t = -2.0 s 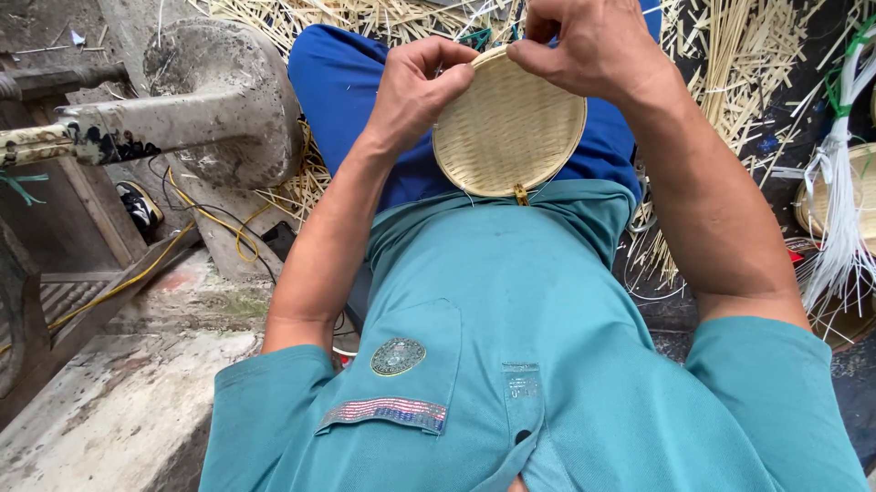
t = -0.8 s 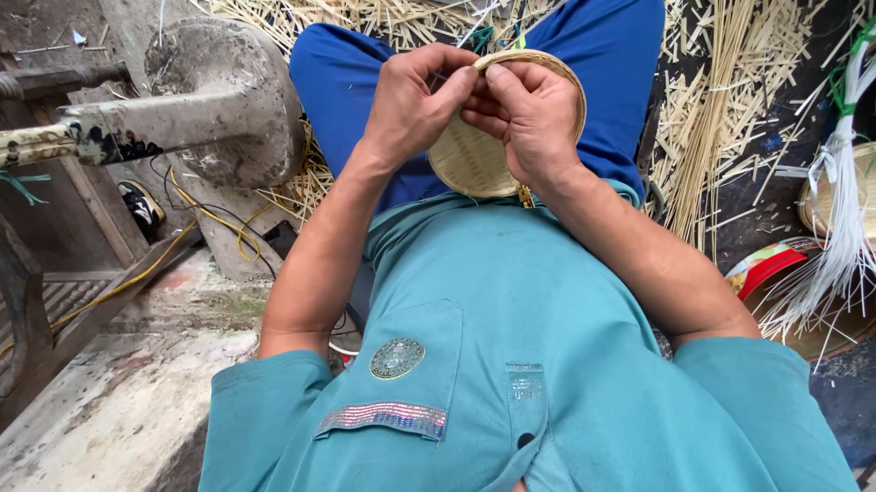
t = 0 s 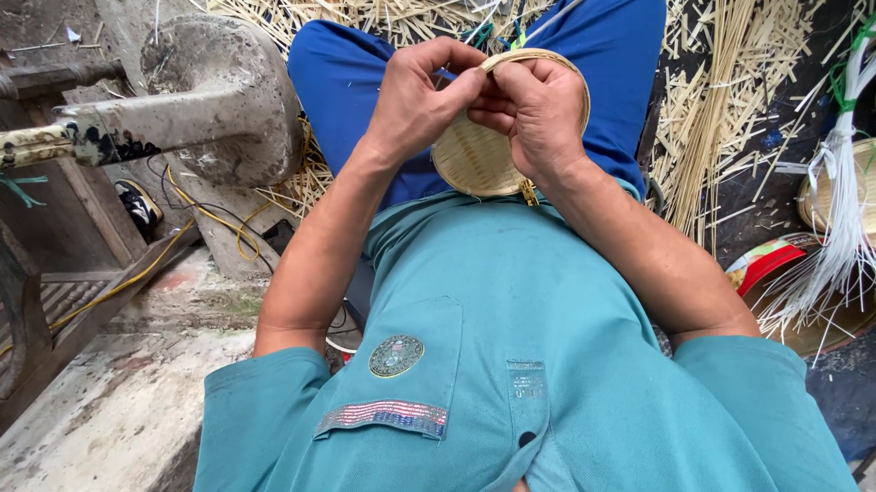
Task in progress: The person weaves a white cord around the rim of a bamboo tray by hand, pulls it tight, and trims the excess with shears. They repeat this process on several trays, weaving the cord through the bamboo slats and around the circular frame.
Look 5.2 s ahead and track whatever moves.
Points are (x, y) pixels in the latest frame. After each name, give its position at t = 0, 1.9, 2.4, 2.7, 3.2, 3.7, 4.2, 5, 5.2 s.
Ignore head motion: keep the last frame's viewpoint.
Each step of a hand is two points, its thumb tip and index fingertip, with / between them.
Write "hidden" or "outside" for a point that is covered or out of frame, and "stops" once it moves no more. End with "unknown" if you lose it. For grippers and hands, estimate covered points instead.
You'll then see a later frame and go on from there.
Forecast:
round woven bamboo tray: (506, 124) (525, 119) (536, 100) (543, 139) (546, 129) stops
white binding cord: (547, 23) (533, 42) outside (505, 253) (521, 295) (529, 285) (513, 298) (527, 288) (520, 292)
yellow clip: (528, 193) (519, 195) (524, 172) (507, 190) (524, 191) (530, 193) stops
thin metal needle: hidden hidden hidden hidden hidden outside outside stops
left hand: (478, 71)/(486, 63) (514, 49)/(519, 44) (528, 37)/(526, 21) (540, 109)/(547, 64) (540, 88)/(543, 72) (542, 77)/(543, 67) (538, 78)/(541, 63) stops
right hand: (502, 63)/(490, 71) (543, 26)/(525, 13) unknown

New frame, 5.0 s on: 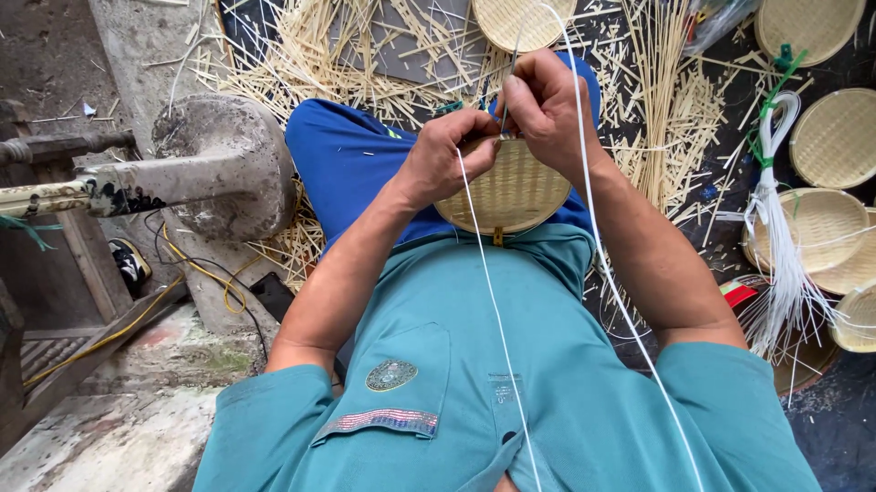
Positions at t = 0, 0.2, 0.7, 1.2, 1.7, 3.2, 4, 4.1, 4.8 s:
round woven bamboo tray: (504, 184) (503, 182) (504, 181) (502, 184) (504, 181) (425, 140) (489, 183) (490, 186) (480, 186)
white binding cord: (498, 321) (492, 325) (462, 382) (443, 373) (431, 364) (524, 245) (590, 149) (590, 151) (559, 180)
yellow clip: (497, 236) (498, 236) (499, 236) (501, 237) (505, 237) (445, 209) (476, 233) (477, 234) (477, 243)
thin metal needle: (509, 90) (513, 88) (521, 84) (493, 96) (484, 84) hidden (525, 109) (525, 112) hidden
left hand: (493, 145)/(495, 132) (494, 144)/(496, 129) (496, 145)/(492, 134) (494, 144)/(494, 133) (486, 142)/(484, 138) (387, 95)/(387, 83) (491, 151)/(494, 130) (492, 149)/(495, 128) (477, 132)/(481, 125)

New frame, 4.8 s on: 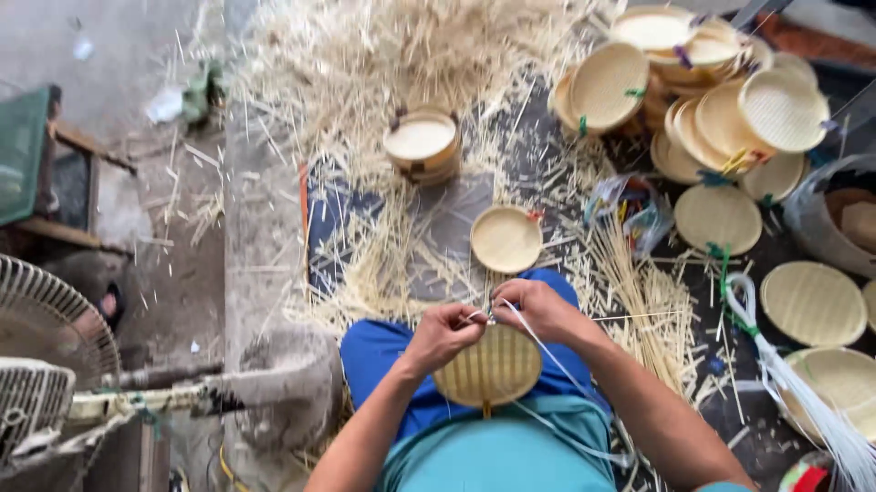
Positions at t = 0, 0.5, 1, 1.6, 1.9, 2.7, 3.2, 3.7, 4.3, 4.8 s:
round woven bamboo tray: (487, 365) (458, 314) (487, 330) (466, 304) (447, 313) (463, 354) (473, 364) (464, 355) stops
white binding cord: (547, 355) (528, 376) (450, 284) (454, 297) (441, 304) (514, 417) (514, 329) (454, 384) (447, 361) (454, 350)
yellow clip: (486, 409) (483, 361) (517, 381) hidden hidden hidden (639, 338) stops
left hand: (480, 326)/(483, 321) (434, 275)/(436, 267) (459, 285)/(461, 281) (422, 272)/(424, 267) (409, 280)/(410, 275) (464, 317)/(461, 310) (489, 330)/(474, 276) (464, 321)/(464, 313) (453, 316)/(449, 311) (456, 320)/(457, 316)
right hand: (497, 306)/(498, 302) (573, 293)/(558, 271) (464, 307)/(473, 299) (482, 339)/(472, 318) (492, 333)/(484, 316) (570, 254)/(558, 249) (476, 320)/(472, 314) (585, 247)/(582, 246) (474, 334)/(483, 330) (482, 329)/(481, 326)

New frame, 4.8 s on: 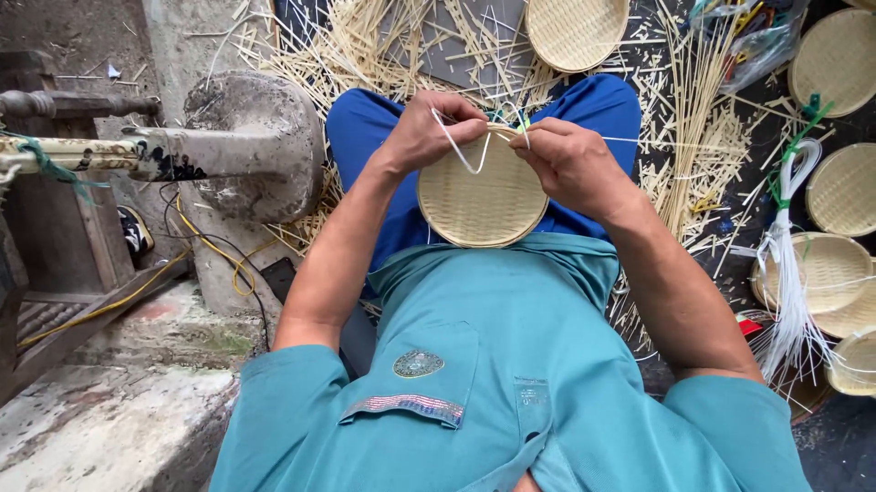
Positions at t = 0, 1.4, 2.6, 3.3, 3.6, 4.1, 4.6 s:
round woven bamboo tray: (482, 186) (483, 187) (476, 188) (488, 195) (501, 199) (510, 207) (500, 202)
white binding cord: (472, 169) (489, 164) (481, 154) (571, 218) (524, 74) outside (593, 131)
left hand: (482, 128)/(483, 123) (486, 128)/(487, 125) (485, 133)/(489, 122) (500, 151)/(496, 132) (513, 165)/(493, 97) (532, 170)/(526, 125) (522, 169)/(526, 154)
right hand: (520, 152)/(520, 148) (506, 148)/(505, 135) (486, 191)/(490, 185) (510, 152)/(506, 132) (518, 137)/(513, 140) (532, 152)/(528, 156) (676, 118)/(668, 121)

